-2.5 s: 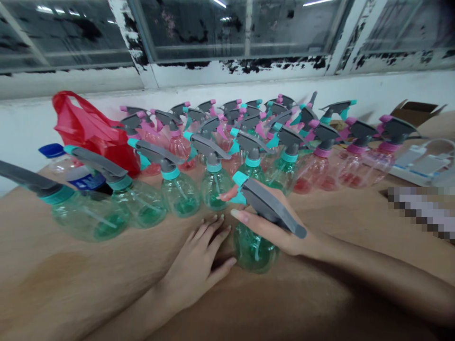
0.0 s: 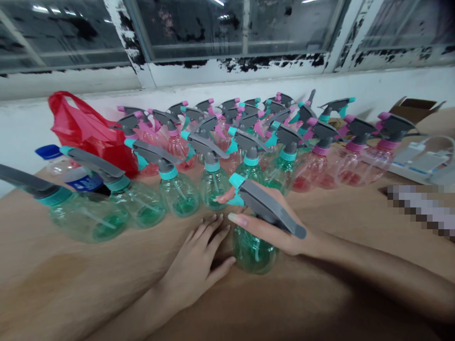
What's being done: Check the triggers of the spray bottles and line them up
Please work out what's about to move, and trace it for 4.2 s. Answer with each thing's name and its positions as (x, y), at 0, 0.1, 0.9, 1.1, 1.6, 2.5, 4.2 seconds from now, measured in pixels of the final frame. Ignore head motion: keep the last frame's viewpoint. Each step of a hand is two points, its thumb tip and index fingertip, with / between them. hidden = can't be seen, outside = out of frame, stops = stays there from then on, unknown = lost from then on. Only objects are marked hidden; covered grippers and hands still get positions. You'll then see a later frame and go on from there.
green spray bottle with grey and teal trigger: (75, 211) (75, 211) (75, 211) (75, 211) (75, 211) (75, 211) (68, 224)
right hand: (232, 223)/(223, 203) (231, 223)/(224, 203) (231, 222)/(223, 204) (232, 221)/(223, 204) (232, 221)/(224, 203) (233, 221)/(225, 204) outside/(47, 181)

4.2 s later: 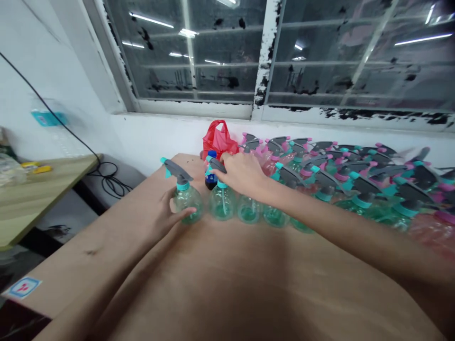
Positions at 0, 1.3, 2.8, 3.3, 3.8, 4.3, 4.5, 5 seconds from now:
green spray bottle with grey and teal trigger: (223, 194) (266, 253) (364, 246) (388, 236) (391, 235) (392, 240) (392, 240) (392, 243)
right hand: (214, 171)/(225, 166) (264, 228)/(270, 225) (358, 237)/(342, 220) (361, 234)/(346, 218) (363, 234)/(352, 221) (366, 232)/(351, 217) (367, 232)/(352, 219) (372, 231)/(355, 220)

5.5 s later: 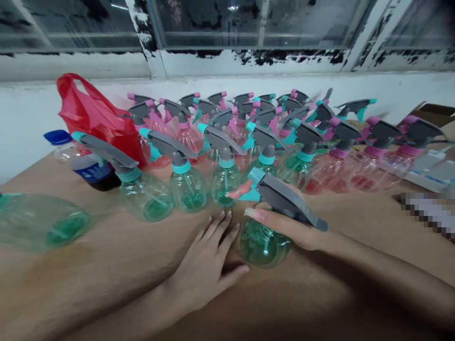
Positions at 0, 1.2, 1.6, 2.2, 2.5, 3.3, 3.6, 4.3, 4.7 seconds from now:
green spray bottle with grey and teal trigger: (266, 225) (268, 225) (269, 225) (269, 225) (270, 225) (276, 229) (271, 225) stops
right hand: (250, 216)/(242, 201) (252, 211)/(247, 203) (250, 211)/(243, 197) (249, 212)/(241, 197) (250, 212)/(242, 196) (254, 217)/(255, 211) (249, 214)/(242, 198) stops

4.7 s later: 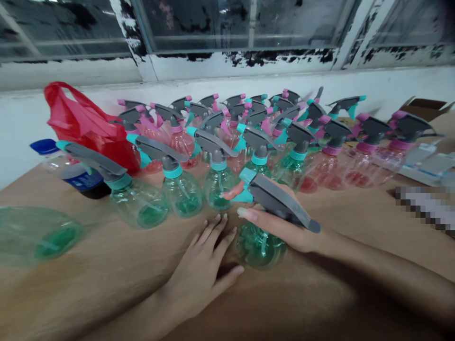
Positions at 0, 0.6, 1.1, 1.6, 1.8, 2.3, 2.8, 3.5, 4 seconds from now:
green spray bottle with grey and teal trigger: (262, 228) (264, 230) (261, 228) (258, 231) (258, 232) (259, 232) (260, 243) (251, 256) outside
left hand: (240, 267)/(235, 231) (240, 268)/(236, 232) (241, 268)/(235, 232) (242, 268)/(236, 233) (243, 270)/(236, 234) (241, 266)/(236, 231) (240, 268)/(235, 232) (248, 289)/(240, 232) outside/(115, 330)
right hand: (243, 217)/(233, 201) (243, 213)/(246, 212) (242, 213)/(235, 199) (242, 215)/(233, 202) (243, 217)/(234, 203) (243, 217)/(233, 200) (242, 224)/(237, 215) (228, 243)/(219, 220) unknown

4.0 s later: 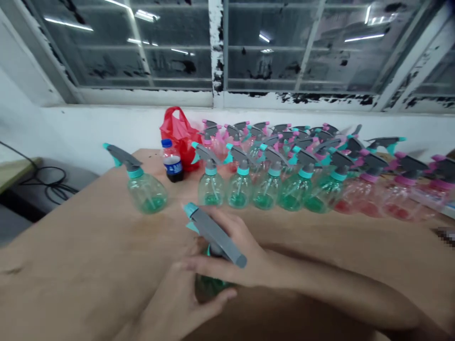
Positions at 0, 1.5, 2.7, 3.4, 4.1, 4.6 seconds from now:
green spray bottle with grey and teal trigger: (213, 263) (178, 185) stops
green spray bottle with grey and teal trigger: (211, 183) (211, 183) (210, 199) (299, 253) (313, 227) (309, 222)
left hand: (230, 280)/(223, 242) (165, 231)/(164, 220) (182, 225)/(177, 208) (293, 277)/(286, 233) (261, 248)/(260, 218) (264, 247)/(262, 222)
right hand: (179, 278)/(185, 218) (175, 190)/(183, 172) (201, 207)/(221, 185) (288, 252)/(274, 210) (300, 215)/(284, 195) (296, 211)/(287, 198)

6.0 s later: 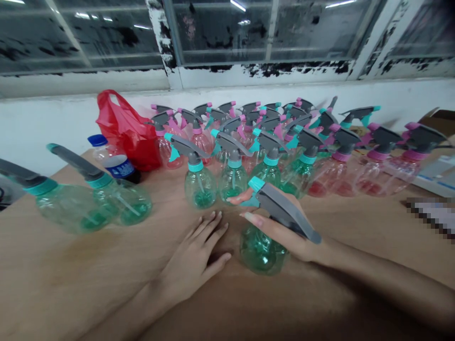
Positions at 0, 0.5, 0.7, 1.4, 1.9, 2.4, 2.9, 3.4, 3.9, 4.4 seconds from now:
green spray bottle with grey and teal trigger: (264, 235) (264, 236) (265, 235) (265, 234) (268, 225) (265, 228) (264, 228) (265, 228) stops
right hand: (248, 220)/(239, 206) (248, 220)/(239, 207) (247, 219)/(240, 206) (249, 225)/(244, 210) (252, 196)/(248, 193) (249, 209)/(240, 198) (248, 215)/(242, 201) (249, 219)/(246, 206) (253, 220)/(247, 208) (254, 222)/(247, 207)

